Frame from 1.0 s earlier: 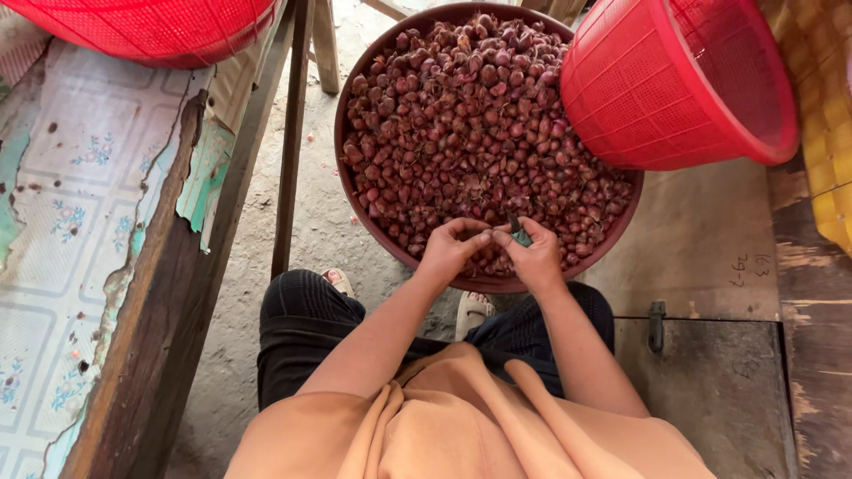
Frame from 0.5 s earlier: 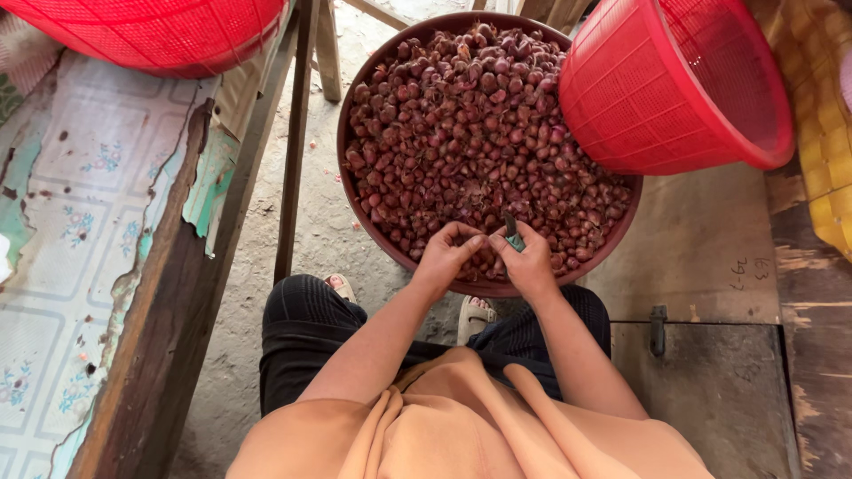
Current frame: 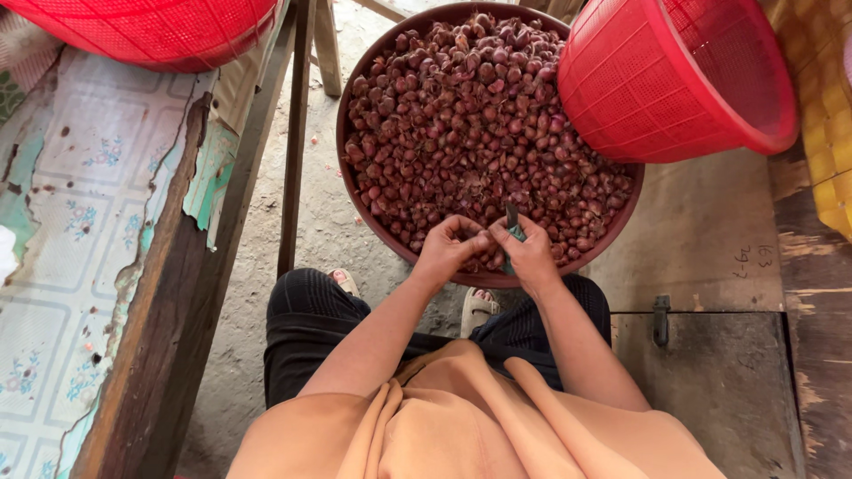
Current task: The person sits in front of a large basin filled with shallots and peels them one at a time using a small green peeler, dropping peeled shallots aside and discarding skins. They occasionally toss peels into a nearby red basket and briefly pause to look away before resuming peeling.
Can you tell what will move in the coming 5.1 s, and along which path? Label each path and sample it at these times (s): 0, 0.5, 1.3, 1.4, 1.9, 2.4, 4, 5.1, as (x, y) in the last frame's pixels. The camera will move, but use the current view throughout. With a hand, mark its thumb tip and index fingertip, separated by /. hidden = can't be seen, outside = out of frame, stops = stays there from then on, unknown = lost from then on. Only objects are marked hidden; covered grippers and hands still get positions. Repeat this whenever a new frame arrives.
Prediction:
small green peeler knife: (515, 232) (510, 230) (508, 239) (508, 239) (517, 233) (512, 225) (530, 208) (516, 210)
left hand: (486, 234)/(481, 229) (481, 232)/(481, 226) (479, 233)/(483, 236) (479, 233)/(482, 235) (480, 227)/(481, 223) (485, 222)/(481, 220) (446, 69)/(438, 49) (478, 205)/(478, 201)
right hand: (493, 225)/(490, 224) (488, 223)/(486, 226) (481, 234)/(481, 226) (484, 231)/(482, 225) (492, 221)/(492, 222) (489, 216)/(491, 219) (511, 205)/(522, 181) (492, 202)/(492, 200)

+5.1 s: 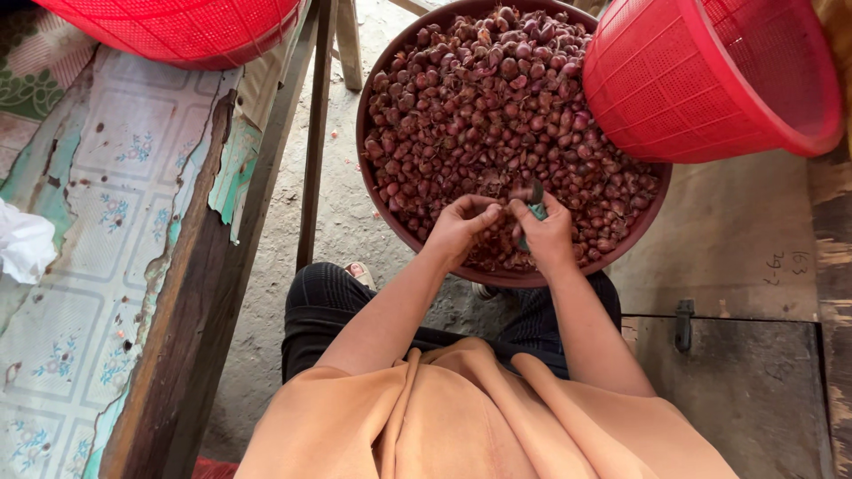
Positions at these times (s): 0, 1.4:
small green peeler knife: (537, 209) (502, 199)
small red shallot: (503, 206) (484, 190)
left hand: (498, 203)/(498, 199) (484, 198)/(483, 188)
right hand: (512, 201)/(512, 199) (495, 195)/(493, 194)

